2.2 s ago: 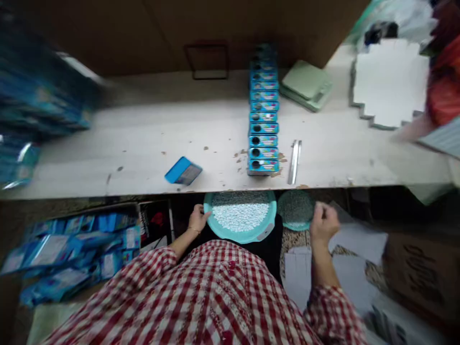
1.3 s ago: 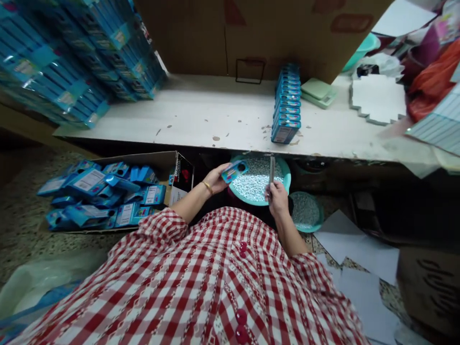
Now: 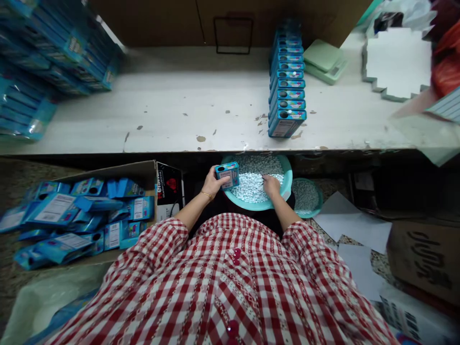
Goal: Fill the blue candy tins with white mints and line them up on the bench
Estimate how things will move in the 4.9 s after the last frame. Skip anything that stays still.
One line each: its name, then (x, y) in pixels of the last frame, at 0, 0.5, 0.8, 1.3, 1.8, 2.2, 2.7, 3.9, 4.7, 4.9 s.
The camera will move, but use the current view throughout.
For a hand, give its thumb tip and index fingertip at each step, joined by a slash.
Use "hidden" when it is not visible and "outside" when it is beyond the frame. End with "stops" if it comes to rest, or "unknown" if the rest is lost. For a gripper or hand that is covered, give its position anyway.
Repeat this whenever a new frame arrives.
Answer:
blue candy tin: (227, 174) (233, 169) (245, 174) (234, 171) (227, 167) (243, 172) (233, 170) (241, 173) (232, 170) (241, 171)
narrow metal scoop: (262, 178) (262, 171) (258, 174) (268, 182) (256, 176) (253, 172) (265, 181) (257, 174) (260, 171) (257, 173)
left hand: (230, 177)/(222, 168) (234, 178)/(230, 166) (241, 182)/(245, 171) (236, 178)/(232, 167) (229, 175)/(223, 164) (239, 179)/(240, 168) (233, 176)/(229, 166) (237, 179)/(239, 169) (232, 176)/(229, 166) (238, 178)/(239, 167)
right hand: (265, 181)/(260, 178) (270, 175)/(264, 174) (267, 175)/(261, 176) (277, 182)/(271, 180) (266, 178)/(260, 177) (267, 173)/(261, 174) (275, 181)/(270, 181) (277, 176)/(270, 176) (272, 176)/(265, 174) (269, 174)/(262, 173)

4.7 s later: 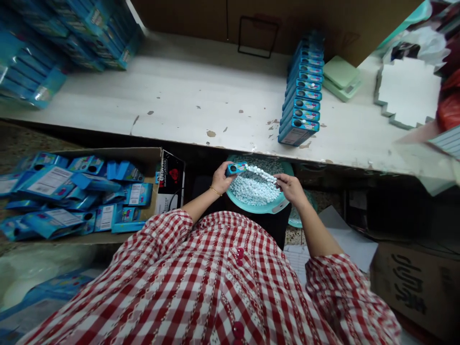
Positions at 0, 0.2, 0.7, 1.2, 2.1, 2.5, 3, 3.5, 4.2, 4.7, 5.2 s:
blue candy tin: (236, 170) (245, 172) (243, 174) (242, 175) (243, 171) (254, 132) (251, 115) stops
blue candy tin: (96, 183) (96, 183) (96, 183) (96, 183) (96, 183) (96, 183) hidden hidden (217, 215) (212, 210) (239, 172)
narrow metal scoop: (264, 174) (262, 176) (268, 177) (263, 177) (258, 174) (297, 171) (277, 181) (264, 186) (274, 188) (258, 183) (265, 172)
left hand: (236, 175)/(234, 165) (242, 178)/(243, 168) (241, 179)/(241, 169) (244, 181)/(241, 170) (242, 179)/(240, 167) (252, 142)/(247, 124) (191, 141)/(178, 122) unknown
right hand: (275, 181)/(268, 178) (274, 178)/(267, 177) (284, 181)/(275, 178) (280, 183)/(271, 178) (278, 180)/(269, 172) (315, 183)/(306, 174) (289, 192)/(288, 183) (272, 193)/(273, 188) (286, 190)/(279, 188) (260, 184)/(256, 182) (276, 179)/(270, 176)

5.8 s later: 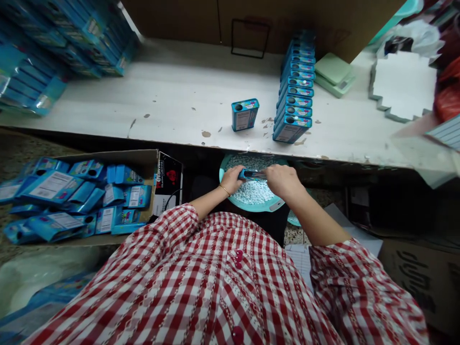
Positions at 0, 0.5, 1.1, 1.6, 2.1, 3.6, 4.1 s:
blue candy tin: (247, 174) (229, 164) (242, 171) (243, 172) (227, 166) (228, 165) (237, 168)
left hand: (244, 181)/(246, 172) (230, 173)/(223, 164) (238, 177)/(239, 167) (239, 178)/(240, 168) (228, 172)/(221, 163) (228, 172)/(223, 163) (234, 174)/(233, 165)

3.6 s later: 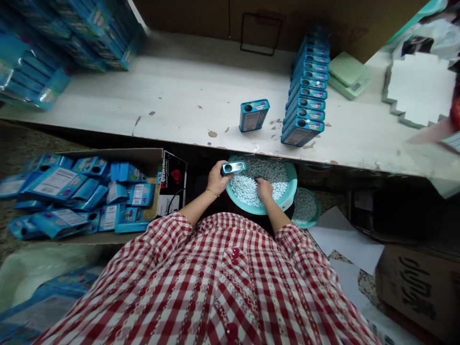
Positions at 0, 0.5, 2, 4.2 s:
blue candy tin: (234, 168) (242, 170) (245, 173) (260, 92)
narrow metal scoop: (256, 180) (264, 175) (263, 176) (260, 187)
left hand: (233, 174)/(228, 165) (239, 176)/(238, 166) (241, 178)/(241, 168) (171, 175)/(162, 171)
right hand: (259, 184)/(255, 181) (278, 181)/(269, 179) (277, 181)/(269, 179) (267, 194)/(266, 190)

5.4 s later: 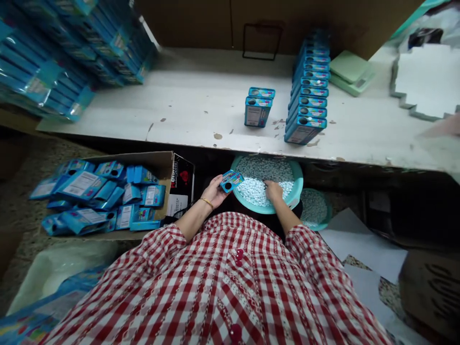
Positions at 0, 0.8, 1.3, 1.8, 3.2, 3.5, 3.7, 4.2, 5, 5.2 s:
blue candy tin: (231, 181) (253, 174) (253, 173) (243, 170) (248, 170) (242, 170) (243, 169) (251, 172) (245, 170) (243, 169)
narrow metal scoop: (264, 183) (269, 180) (277, 179) hidden (271, 187) (260, 182) stops
left hand: (223, 177)/(222, 176) (244, 170)/(242, 170) (244, 168)/(242, 168) (235, 166)/(232, 166) (240, 166)/(236, 165) (233, 166)/(230, 166) (233, 166)/(231, 165) (243, 168)/(240, 169) (234, 167)/(232, 167) (233, 166)/(231, 166)
right hand: (269, 188)/(264, 183) (283, 183)/(274, 183) (296, 185)/(286, 181) unknown

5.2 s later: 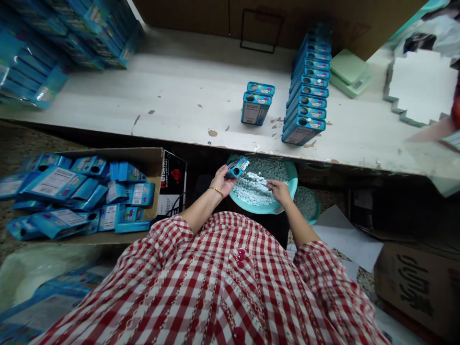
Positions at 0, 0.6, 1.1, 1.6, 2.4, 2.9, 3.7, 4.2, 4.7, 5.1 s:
blue candy tin: (238, 168) (246, 172) (243, 173) (257, 125) (254, 116) stops
blue candy tin: (141, 194) (141, 194) (141, 194) (141, 194) (138, 192) (125, 176) (227, 183) (248, 174) (248, 174) (229, 166)
narrow metal scoop: (257, 179) (259, 178) (278, 180) (276, 185) (266, 187) (263, 188) (253, 178) (265, 175) (267, 176) (253, 180)
left hand: (227, 165)/(225, 165) (237, 168)/(233, 168) (235, 167)/(232, 167) (244, 113)/(248, 116) (154, 197)/(140, 185) (148, 177)/(114, 162) (229, 187)/(225, 175) (246, 179)/(247, 169) (245, 180)/(247, 171) (233, 174)/(226, 165)
right hand: (269, 185)/(264, 183) (268, 179)/(266, 183) (293, 187)/(286, 182) (288, 194)/(281, 189) (272, 194)/(273, 190) (270, 195)/(269, 191) (260, 183)/(256, 180) (281, 179)/(273, 177) (285, 180)/(277, 180) (258, 185)/(253, 182)

